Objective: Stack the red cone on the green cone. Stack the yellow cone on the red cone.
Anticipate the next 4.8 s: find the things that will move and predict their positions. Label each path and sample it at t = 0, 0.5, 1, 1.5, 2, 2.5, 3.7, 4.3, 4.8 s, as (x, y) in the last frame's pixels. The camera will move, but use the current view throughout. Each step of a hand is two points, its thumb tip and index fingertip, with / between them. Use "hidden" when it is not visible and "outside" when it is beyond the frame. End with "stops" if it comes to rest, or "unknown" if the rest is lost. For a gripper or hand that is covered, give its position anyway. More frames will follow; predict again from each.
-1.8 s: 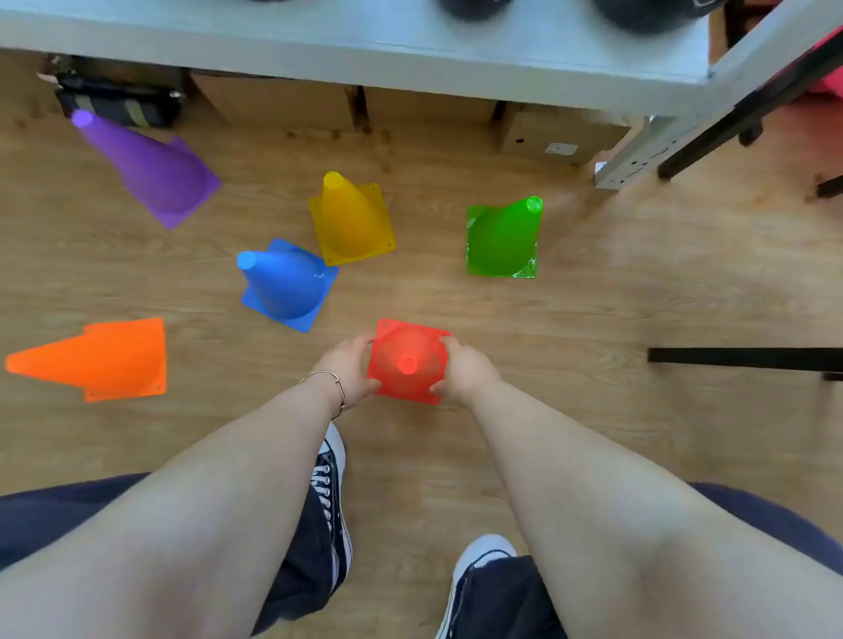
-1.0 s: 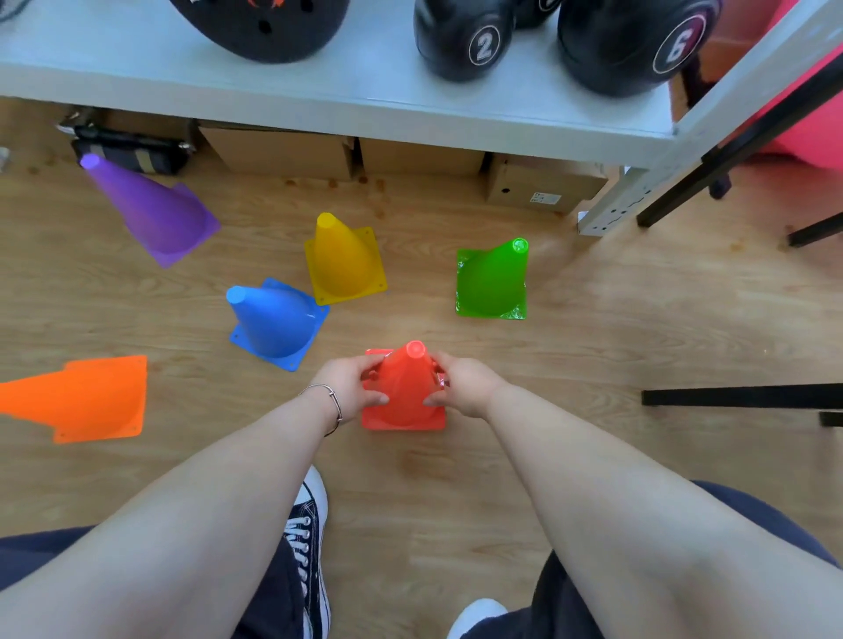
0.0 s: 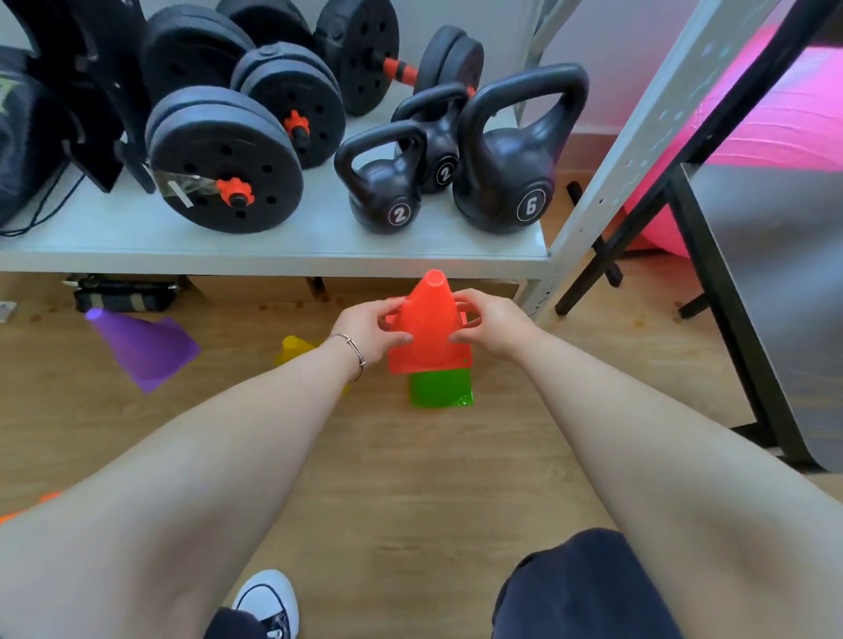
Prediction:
red cone: (429, 327) (439, 355) (441, 372) (438, 383) (432, 410) (425, 427) stops
yellow cone: (296, 349) (296, 349) (296, 349) (296, 349) (296, 349) (296, 349) (296, 349) (306, 370) (317, 363)
left hand: (412, 339)/(411, 302) (426, 362)/(421, 330) (428, 372)/(424, 344) (427, 382)/(424, 356) (423, 416)/(416, 382) (407, 401)/(402, 369) (267, 393)/(261, 351) (280, 383)/(279, 373) (309, 380)/(292, 352)
right hand: (449, 343)/(447, 299) (456, 367)/(457, 333) (460, 380)/(461, 346) (456, 389)/(453, 355) (451, 416)/(451, 389) (462, 405)/(466, 377) (348, 346)/(334, 321) (324, 379)/(322, 344) (334, 371)/(334, 335)

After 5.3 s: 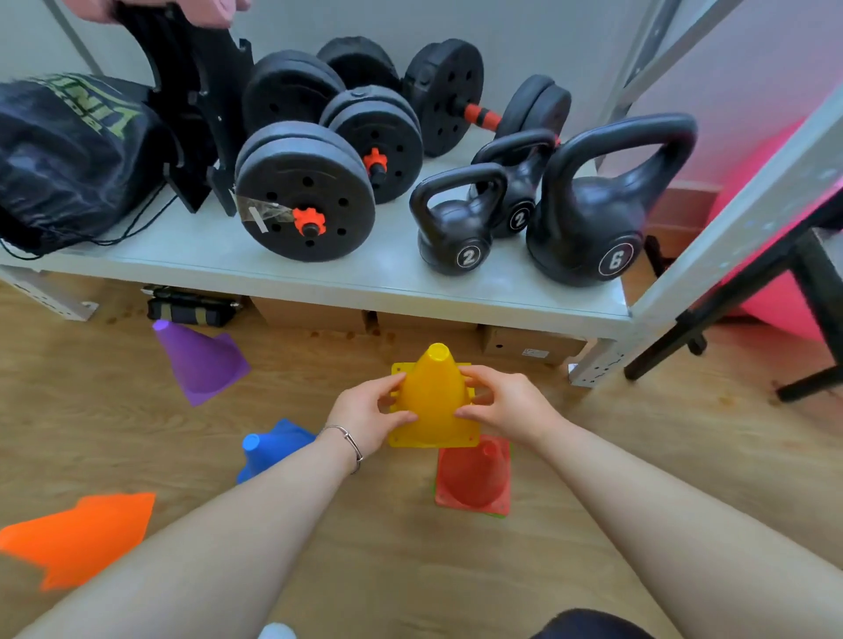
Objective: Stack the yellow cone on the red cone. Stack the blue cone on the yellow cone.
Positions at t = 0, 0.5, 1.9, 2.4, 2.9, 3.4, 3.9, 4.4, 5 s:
yellow cone: (433, 398) (483, 440) (480, 467) (456, 457) stops
blue cone: (273, 449) (273, 449) (273, 449) (273, 449) (273, 449) (273, 449) (273, 449) (285, 458) (328, 427)
left hand: (417, 416)/(404, 371) (462, 453)/(453, 407) (460, 484)/(453, 450) (434, 435)/(417, 399) (330, 410)/(309, 369) (235, 464)/(200, 432) (250, 489)/(227, 457) (273, 482)/(255, 458) (315, 451)/(299, 411)
right hand: (456, 416)/(454, 370) (497, 456)/(504, 410) (491, 491)/(500, 452) (509, 418)/(531, 391) (398, 405)/(406, 358) (316, 446)/(314, 396) (306, 457)/(300, 418) (311, 461)/(301, 423) (359, 433)/(353, 398)

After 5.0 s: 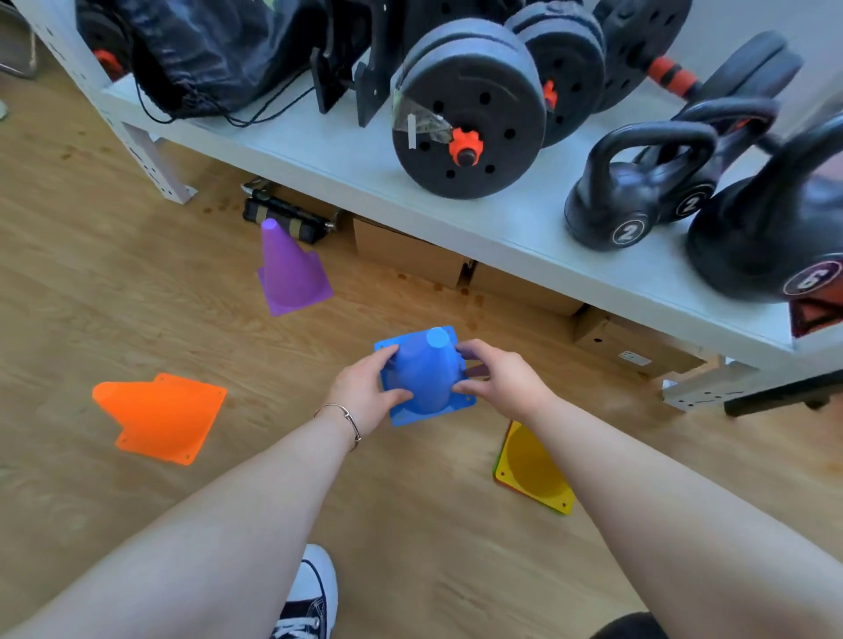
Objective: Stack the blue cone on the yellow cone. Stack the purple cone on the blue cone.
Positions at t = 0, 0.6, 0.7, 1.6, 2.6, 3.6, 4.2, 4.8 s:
blue cone: (425, 373) (580, 393) (598, 403) (544, 457) (524, 467) stops
purple cone: (291, 271) (291, 271) (291, 271) (291, 271) (291, 271) (291, 271) (295, 270) (313, 300)
left hand: (406, 393)/(395, 347) (560, 410)/(567, 360) (580, 420)/(590, 371) (531, 466)/(540, 426) (530, 362)/(521, 308) (279, 281)/(256, 238) (262, 273)/(259, 255) (294, 306)/(292, 283)
right hand: (456, 388)/(454, 350) (613, 425)/(619, 371) (633, 439)/(639, 386) (573, 489)/(591, 454) (597, 405)/(621, 347) (378, 273)/(391, 229) (320, 261)/(314, 227) (335, 300)/(329, 276)

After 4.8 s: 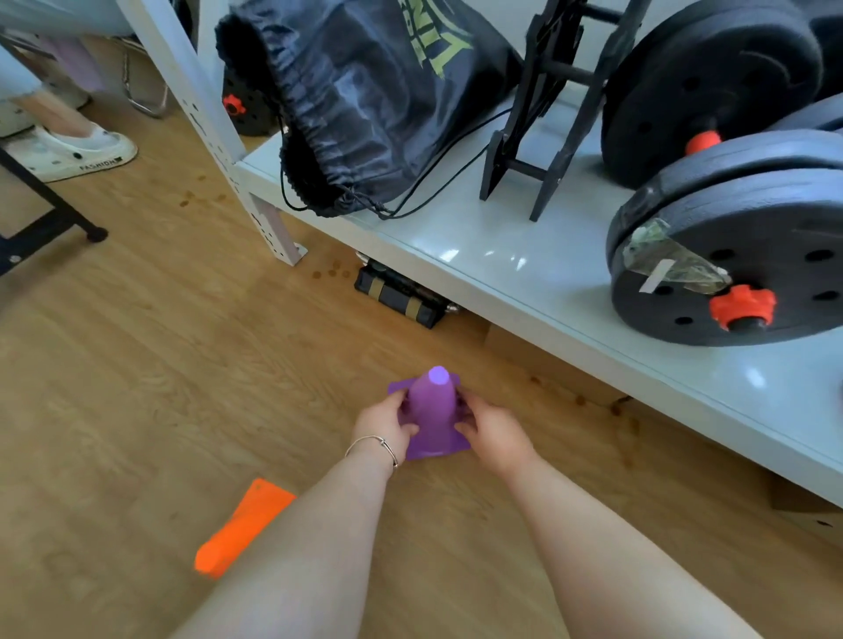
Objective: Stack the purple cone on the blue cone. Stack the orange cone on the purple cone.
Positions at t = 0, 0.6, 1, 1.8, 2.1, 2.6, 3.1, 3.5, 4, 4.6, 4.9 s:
purple cone: (431, 415) (557, 505) (746, 623) outside outside outside outside stops
left hand: (413, 429)/(409, 394) (526, 519)/(526, 462) (689, 627)/(693, 551) outside outside outside outside/(772, 637) outside/(683, 581) outside/(392, 580) outside/(234, 628) (245, 619)/(195, 605)
right hand: (462, 427)/(454, 390) (587, 527)/(582, 476) outside/(773, 585) outside outside outside outside outside (570, 617)/(587, 538) (369, 547)/(363, 499) (295, 537)/(279, 488)

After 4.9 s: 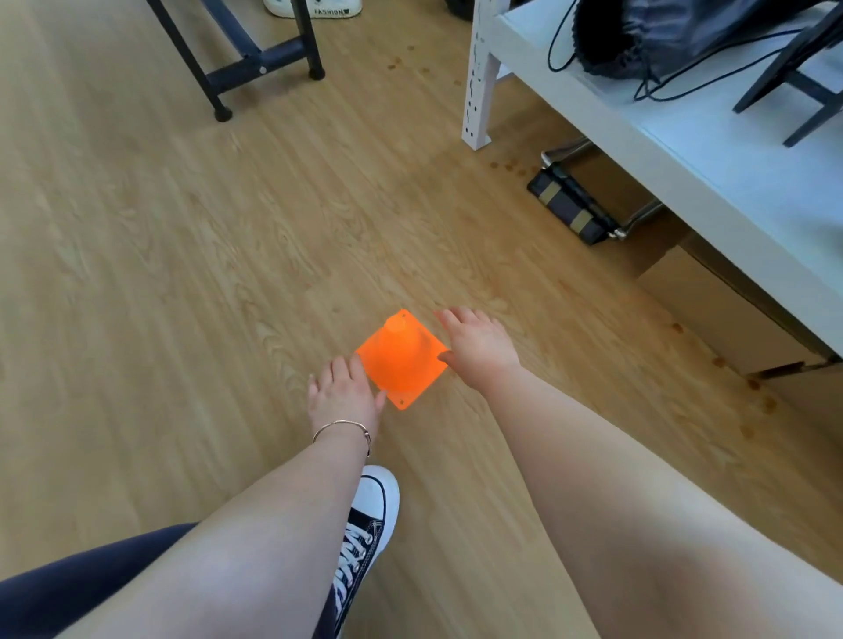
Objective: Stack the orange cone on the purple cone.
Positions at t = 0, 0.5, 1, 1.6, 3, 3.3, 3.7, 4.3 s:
orange cone: (403, 356) (405, 358) (507, 374) (739, 477) outside outside outside outside
left hand: (384, 396)/(352, 369) (395, 375)/(372, 348) (492, 395)/(481, 342) (705, 498)/(711, 420) outside outside outside (732, 593)/(737, 621)
right hand: (444, 352)/(440, 311) (431, 366)/(419, 319) (523, 401)/(536, 348) (775, 534)/(798, 465) outside outside outside outside

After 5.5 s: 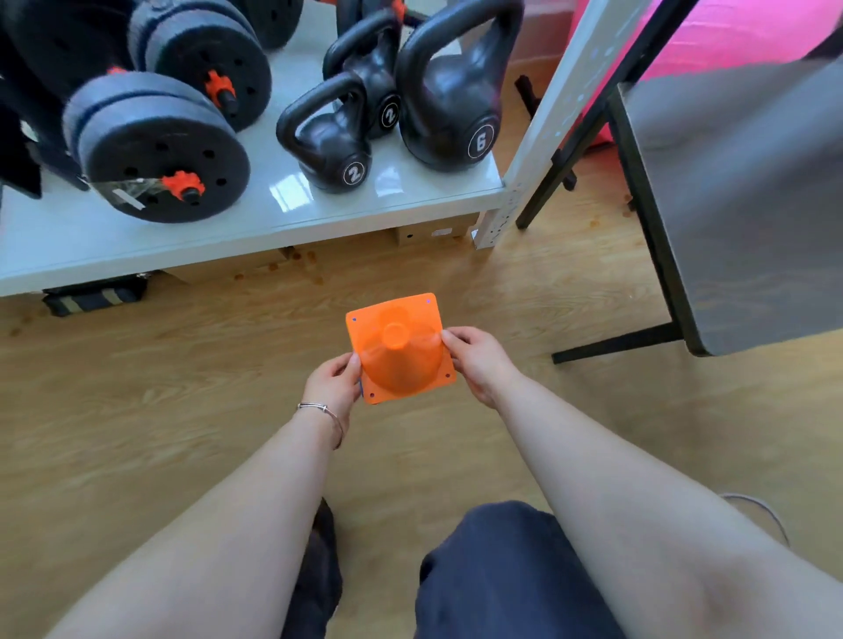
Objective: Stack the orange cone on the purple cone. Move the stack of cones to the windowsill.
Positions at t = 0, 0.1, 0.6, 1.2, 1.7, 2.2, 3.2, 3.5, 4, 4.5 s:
orange cone: (400, 347) (397, 356) (463, 343) hidden hidden hidden hidden hidden hidden hidden
left hand: (359, 362)/(368, 362) (350, 373)/(362, 376) (308, 397)/(346, 381) unknown
right hand: (440, 336)/(432, 342) (442, 341)/(431, 349) (614, 327)/(555, 318) unknown

